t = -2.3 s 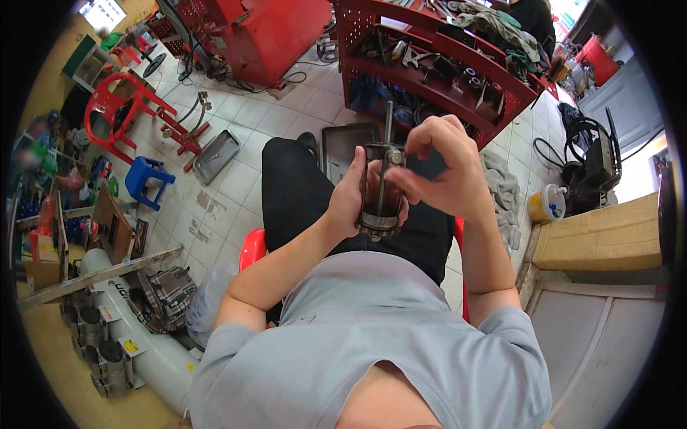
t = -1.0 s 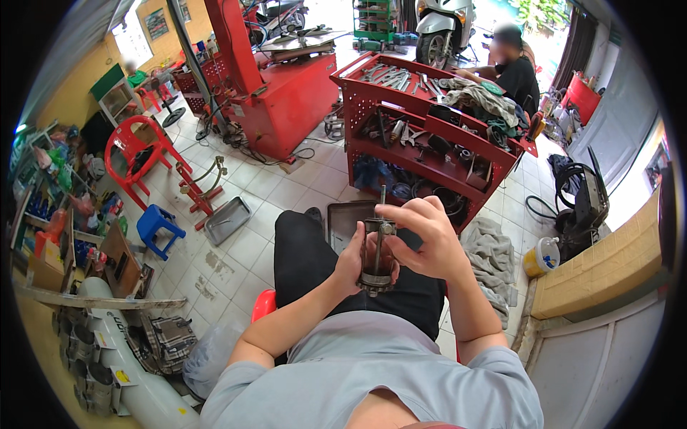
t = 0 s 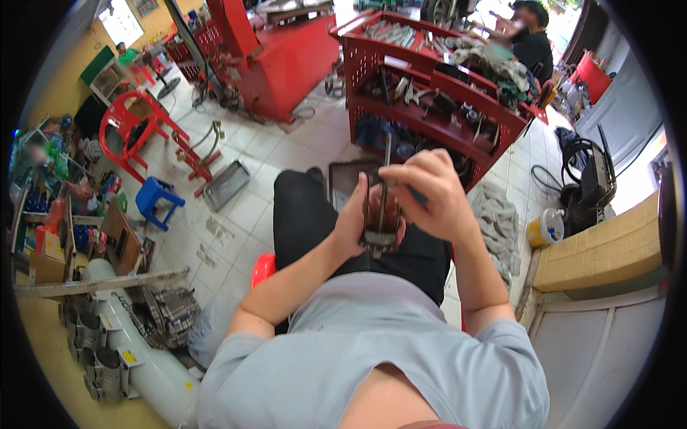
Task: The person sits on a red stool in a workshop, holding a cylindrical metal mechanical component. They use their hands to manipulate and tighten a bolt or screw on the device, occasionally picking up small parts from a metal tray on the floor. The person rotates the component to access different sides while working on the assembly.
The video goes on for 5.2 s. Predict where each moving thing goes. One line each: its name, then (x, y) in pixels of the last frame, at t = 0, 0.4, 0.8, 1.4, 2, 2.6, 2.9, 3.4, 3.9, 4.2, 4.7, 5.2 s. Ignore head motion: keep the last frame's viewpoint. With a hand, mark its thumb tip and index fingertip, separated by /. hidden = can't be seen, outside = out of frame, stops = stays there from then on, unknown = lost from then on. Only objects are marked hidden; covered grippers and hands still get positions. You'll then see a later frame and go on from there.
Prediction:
cylindrical metal puller tool: (382, 212) (372, 195) (358, 188) (360, 200) (369, 214) (365, 210) (381, 207) (395, 197) (395, 203) (395, 194) (370, 188) (359, 179)
left hand: (357, 171)/(403, 192) (346, 173)/(385, 175) (360, 221)/(356, 176) (367, 247)/(356, 184) (376, 256)/(360, 191) (372, 254)/(343, 185) (386, 240)/(366, 177) (359, 195)/(345, 189) (366, 195)/(354, 198) (386, 225)/(384, 170) (390, 206)/(394, 196) (383, 195)/(380, 186)
right hand: (399, 191)/(388, 174) (391, 191)/(398, 175) (389, 203)/(398, 185) (396, 214)/(399, 201) (388, 226)/(396, 201) (386, 228)/(395, 208) (369, 250)/(381, 171) (380, 221)/(389, 173) (384, 226)/(388, 179) (384, 216)/(390, 169) (392, 180)/(412, 181) (388, 159)/(386, 186)

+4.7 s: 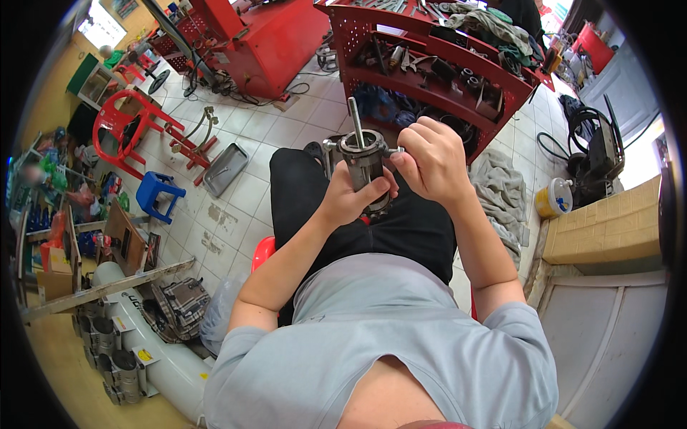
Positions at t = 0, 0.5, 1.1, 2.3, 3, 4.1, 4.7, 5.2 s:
cylindrical metal puller tool: (365, 163) (355, 153) (356, 144) (352, 139) (356, 128) stops
left hand: (388, 181)/(393, 170) (381, 169)/(378, 159) (380, 156)/(375, 153) (340, 128)/(362, 139) (348, 120)/(370, 128) (348, 114)/(371, 123) (349, 115)/(372, 124) (345, 119)/(368, 127)
right hand: (389, 153)/(411, 153) (384, 130)/(384, 159) (384, 113)/(386, 144) (354, 146)/(358, 152) (355, 196)/(354, 198) (362, 198)/(364, 197) (363, 202)/(364, 200) (360, 185)/(360, 187)

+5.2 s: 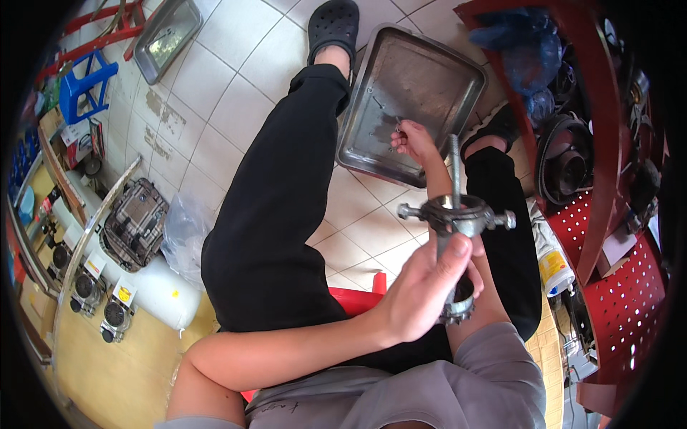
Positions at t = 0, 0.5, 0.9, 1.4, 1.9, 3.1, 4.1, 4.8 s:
cylindrical metal puller tool: (456, 245) (494, 251) (497, 255) (499, 263) (503, 263) (508, 254) (471, 155) (475, 253)
large dark metal tray: (411, 106) (411, 106) (411, 106) (414, 85) stops
small metal bolt: (398, 125) (411, 129) hidden hidden hidden hidden (534, 101) (512, 257)
left hand: (457, 232)/(482, 249) (512, 242)/(490, 273) (514, 254)/(490, 278) (516, 261)/(491, 280) (523, 265)/(487, 287) (529, 259)/(495, 276) (505, 171)/(496, 161) (481, 281)/(489, 260)
right hand: (399, 125)/(396, 126) (406, 136)/(402, 139) (367, 189)/(368, 191) (400, 146)/(396, 149) (416, 121)/(417, 130) (414, 102)/(410, 109) (543, 88)/(526, 94) (538, 249)/(512, 246)

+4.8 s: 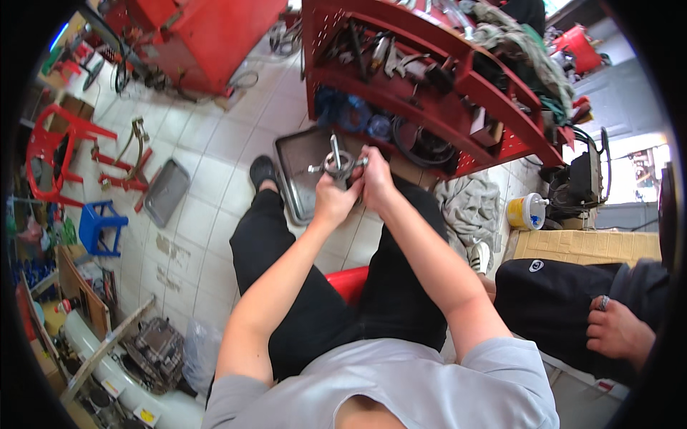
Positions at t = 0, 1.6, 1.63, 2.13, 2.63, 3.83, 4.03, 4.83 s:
cylindrical metal puller tool: (340, 169) (345, 324) (344, 327) (341, 340) (337, 358) (323, 337) (320, 328) (311, 303)
small metal bolt: (364, 161) (431, 328) (432, 334) (429, 334) (419, 353) (408, 336) (398, 328) (403, 304)
small metal nut: hidden (400, 309) (399, 311) (396, 321) (393, 340) (384, 324) (386, 320) (393, 300)
left hand: (362, 181)/(353, 170) (394, 316)/(378, 302) (393, 319)/(377, 304) (384, 329)/(373, 319) (388, 345)/(373, 339) (376, 328)/(368, 323) (369, 318)/(358, 308) (365, 293)/(345, 279)
right hand: (366, 146)/(356, 157) (434, 325)/(432, 321) (435, 330)/(432, 330) (436, 334)/(439, 332) (426, 348)/(436, 355) (416, 337)/(421, 335) (412, 326)/(417, 330) (416, 314)/(396, 312)

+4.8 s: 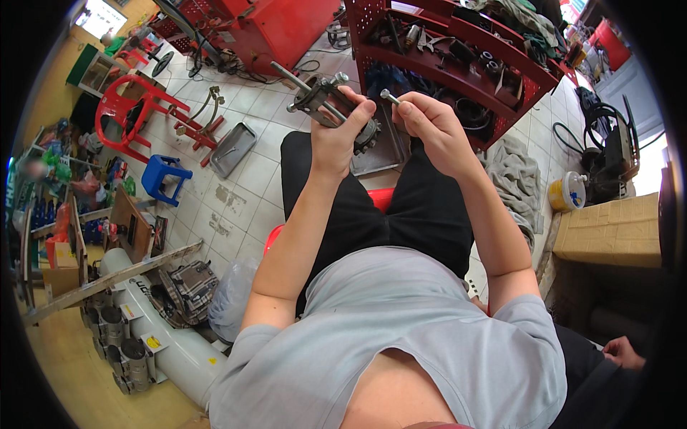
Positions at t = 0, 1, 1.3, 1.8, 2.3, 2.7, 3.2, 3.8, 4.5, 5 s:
cylindrical metal puller tool: (334, 110) (357, 93) (356, 100) (353, 97) (342, 95) stops
small metal bolt: (393, 100) (403, 93) (403, 88) (402, 101) (404, 103) (407, 103) (404, 99) (405, 99) (406, 102) (407, 104)
small metal nut: (384, 93) (397, 88) (401, 87) (397, 99) (392, 98) (396, 99) stops
left hand: (371, 105)/(357, 94) (391, 90)/(382, 84) (384, 97)/(375, 89) (387, 93)/(383, 86) (382, 92)/(376, 84) (385, 98)/(376, 79) (385, 94)/(379, 85) (385, 93)/(381, 84) (383, 93)/(378, 84) (386, 99)/(378, 86)
right hand: (403, 104)/(394, 122) (410, 93)/(404, 112) (416, 91)/(410, 112) (407, 100)/(400, 109) (413, 112)/(404, 76) (416, 113)/(401, 92) (421, 110)/(404, 98) (420, 113)/(405, 99) (418, 110)/(405, 92) (416, 110)/(402, 97)

